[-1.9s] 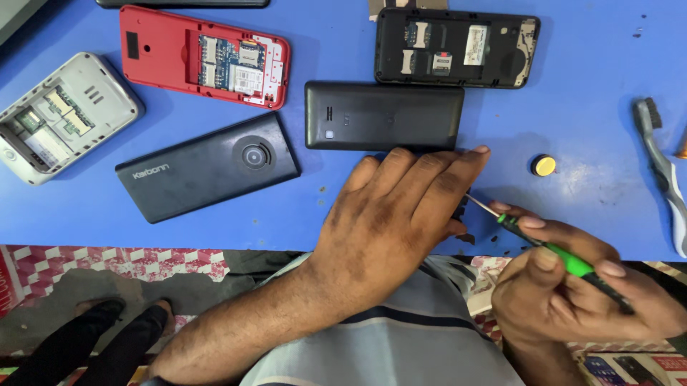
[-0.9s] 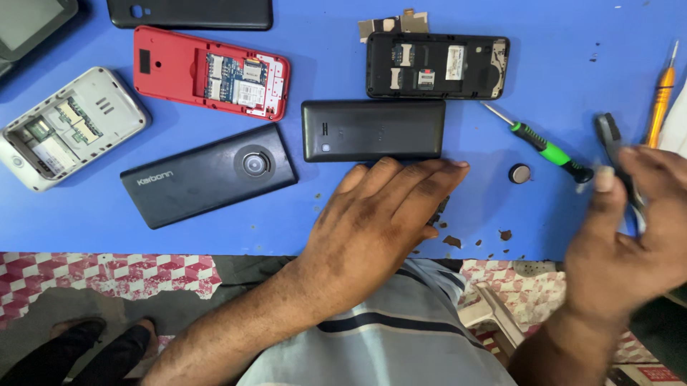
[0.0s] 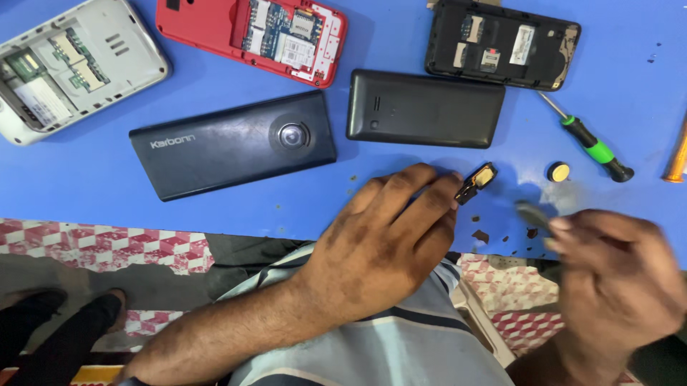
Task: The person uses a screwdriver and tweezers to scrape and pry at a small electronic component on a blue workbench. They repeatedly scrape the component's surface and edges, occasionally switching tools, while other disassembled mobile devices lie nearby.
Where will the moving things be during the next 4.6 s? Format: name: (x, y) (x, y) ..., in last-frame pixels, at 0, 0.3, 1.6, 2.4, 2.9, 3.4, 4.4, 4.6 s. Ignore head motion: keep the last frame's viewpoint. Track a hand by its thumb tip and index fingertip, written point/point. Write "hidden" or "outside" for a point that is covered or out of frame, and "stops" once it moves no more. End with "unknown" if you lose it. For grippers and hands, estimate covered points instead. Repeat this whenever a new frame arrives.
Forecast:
green and black screwdriver: (594, 147) (594, 147) (594, 147) (594, 147) (594, 147) (594, 147) (594, 147) (620, 164)
gray toothbrush: (574, 236) (512, 214) (538, 200) (561, 217) (543, 216) (534, 208) outside outside
small black phone speaker module: (473, 184) (466, 176) (466, 180) (473, 182) (471, 184) (474, 182) (510, 197) (491, 196)
left hand: (436, 235)/(440, 214) (433, 233)/(425, 219) (435, 232)/(426, 222) (436, 236)/(429, 224) (437, 233)/(431, 222) (433, 232)/(433, 218) (445, 233)/(474, 211) (463, 215)/(469, 205)
right hand: (573, 225)/(572, 226) (516, 212)/(517, 207) (552, 204)/(541, 193) (568, 210)/(550, 197) (554, 205)/(534, 192) (555, 205)/(541, 200) (633, 173)/(654, 151) (678, 194)/outside

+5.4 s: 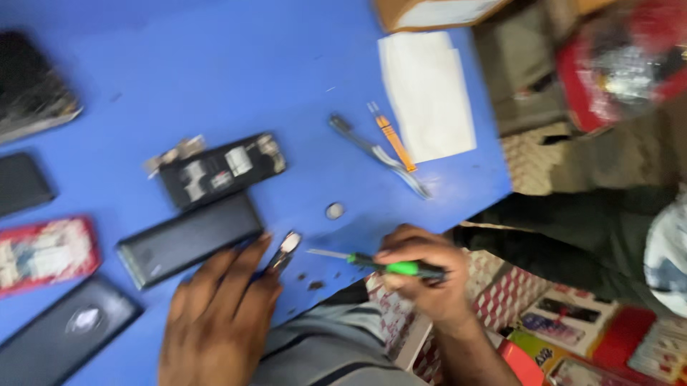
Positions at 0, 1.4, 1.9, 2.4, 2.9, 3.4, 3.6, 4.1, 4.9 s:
green and black screwdriver: (392, 266) (382, 254) (388, 242) (377, 250) (349, 294) (341, 320) (326, 313) (318, 313) (359, 270)
small black phone speaker module: (283, 253) (274, 254) (272, 251) (271, 255) (273, 254) (276, 249) (277, 249) (279, 249) (279, 232)
left hand: (276, 291)/(270, 278) (266, 302)/(262, 297) (267, 303)/(262, 296) (266, 303)/(261, 294) (268, 305)/(262, 297) (271, 300)/(266, 290) (275, 299)/(269, 291) (275, 305)/(267, 288) (286, 289)/(272, 251)
right hand: (388, 277)/(386, 254) (351, 266)/(349, 250) (346, 240)/(349, 240) (352, 267)/(335, 246) (310, 298)/(294, 279) (311, 314)/(297, 305) (301, 322)/(292, 312) (291, 324)/(286, 313) (323, 259)/(328, 248)

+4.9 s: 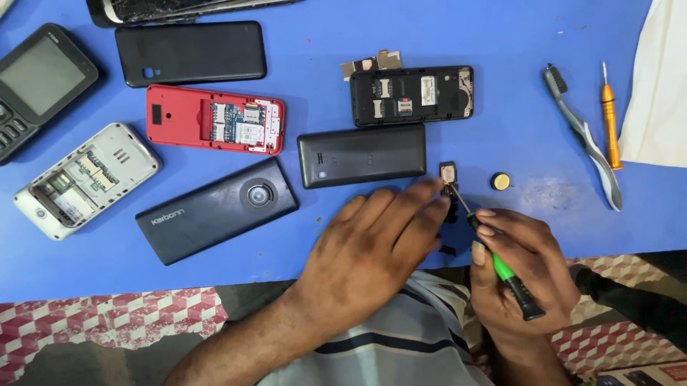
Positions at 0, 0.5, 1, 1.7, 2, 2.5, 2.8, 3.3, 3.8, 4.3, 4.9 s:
green and black screwdriver: (499, 263) (510, 251) (514, 247) (474, 271) (465, 270) (518, 231) (493, 258) (470, 270) (458, 268) (500, 283) (579, 247)
small black phone speaker module: (450, 189) (448, 205) (447, 203) (443, 198) stops
left hand: (429, 249)/(437, 206) (441, 227)/(446, 153) (442, 224)/(442, 151) (438, 212)/(429, 149) (443, 212)/(428, 148) (439, 216)/(429, 147) (439, 213)/(426, 151) (439, 216)/(430, 147) (443, 216)/(428, 148) (442, 229)/(424, 133) (424, 205)/(422, 161)
right hand: (479, 236)/(488, 227) (483, 230)/(497, 220) (492, 238)/(501, 212) (463, 253)/(468, 235) (458, 246)/(462, 234) (485, 221)/(484, 198) (472, 233)/(476, 220) (459, 245)/(464, 229) (450, 235)/(453, 228) (484, 265)/(496, 253) (596, 249)/(579, 235)

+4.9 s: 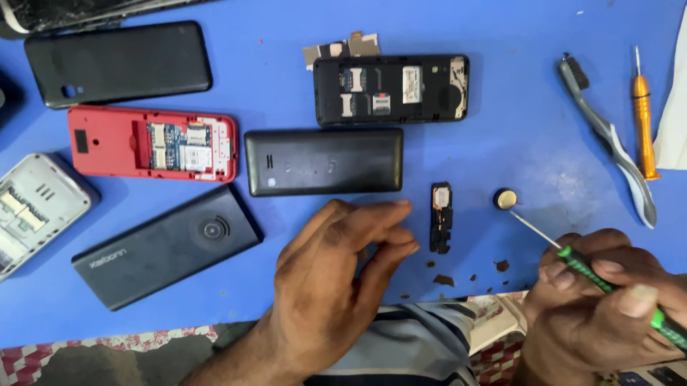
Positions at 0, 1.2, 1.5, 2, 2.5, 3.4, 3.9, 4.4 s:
green and black screwdriver: (610, 287) (571, 299) (564, 280) (587, 265) (605, 276) (606, 271) (592, 275) (603, 273)
small black phone speaker module: (441, 217) (441, 217) (442, 214) (439, 214) (442, 218) (446, 226) (445, 229) (450, 232)
left hand: (405, 242)/(391, 199) (427, 240)/(416, 206) (437, 250)/(438, 224) (434, 260)/(426, 234) (419, 258)/(436, 219) (430, 247)/(449, 205) (433, 242)/(452, 211) (434, 246)/(454, 210)
right hand: (633, 297)/(612, 268) (542, 280)/(531, 271) (524, 266)/(530, 247) (562, 272)/(557, 253) (596, 259)/(574, 265) (577, 245)/(562, 242) (560, 242)/(545, 252) (583, 241)/(561, 247)

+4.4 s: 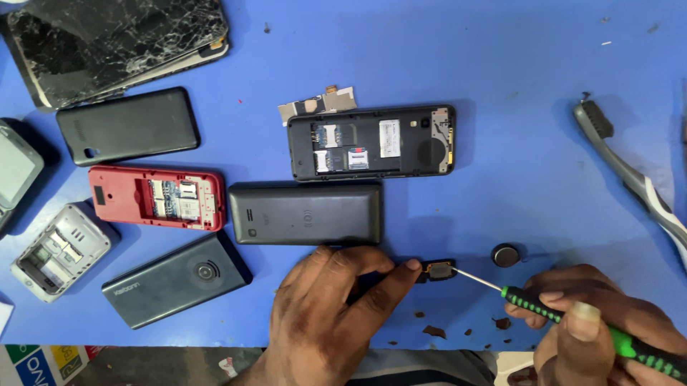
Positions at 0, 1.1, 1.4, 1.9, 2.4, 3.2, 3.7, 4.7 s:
green and black screwdriver: (601, 335) (565, 340) (556, 317) (602, 354) (505, 381) (496, 385) (490, 385) (502, 379)
small black phone speaker module: (428, 272) (405, 272) (395, 270) (394, 271) (394, 276) (388, 274) (390, 274) (395, 281)
left hand: (394, 295)/(412, 262) (374, 299)/(390, 263) (367, 300)/(380, 262) (365, 296)/(379, 262) (374, 295)/(370, 270) (368, 296)/(366, 273) (380, 307)/(366, 282) (391, 323)/(391, 247)
right hand: (578, 296)/(561, 295) (526, 283)/(532, 307) (517, 269)/(513, 296) (590, 341)/(559, 332) (479, 355)/(496, 338) (475, 348)/(490, 339) (472, 347)/(489, 338) (476, 348)/(491, 330)

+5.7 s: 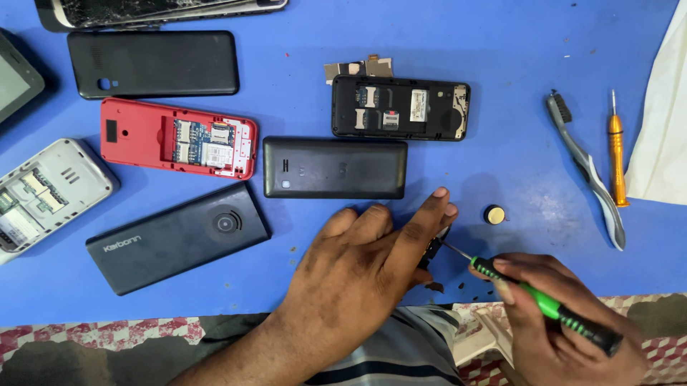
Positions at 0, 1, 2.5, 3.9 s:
green and black screwdriver: (540, 299) (460, 336) (522, 308) (448, 339)
small black phone speaker module: (434, 247) (435, 251) (437, 233) (444, 247)
left hand: (428, 287)/(439, 196) (431, 285)/(446, 206) (425, 280)/(426, 235) (417, 288)/(415, 271)
right hand: (506, 290)/(512, 277) (439, 311)/(452, 287) (498, 274)/(484, 267) (428, 305)/(441, 287)

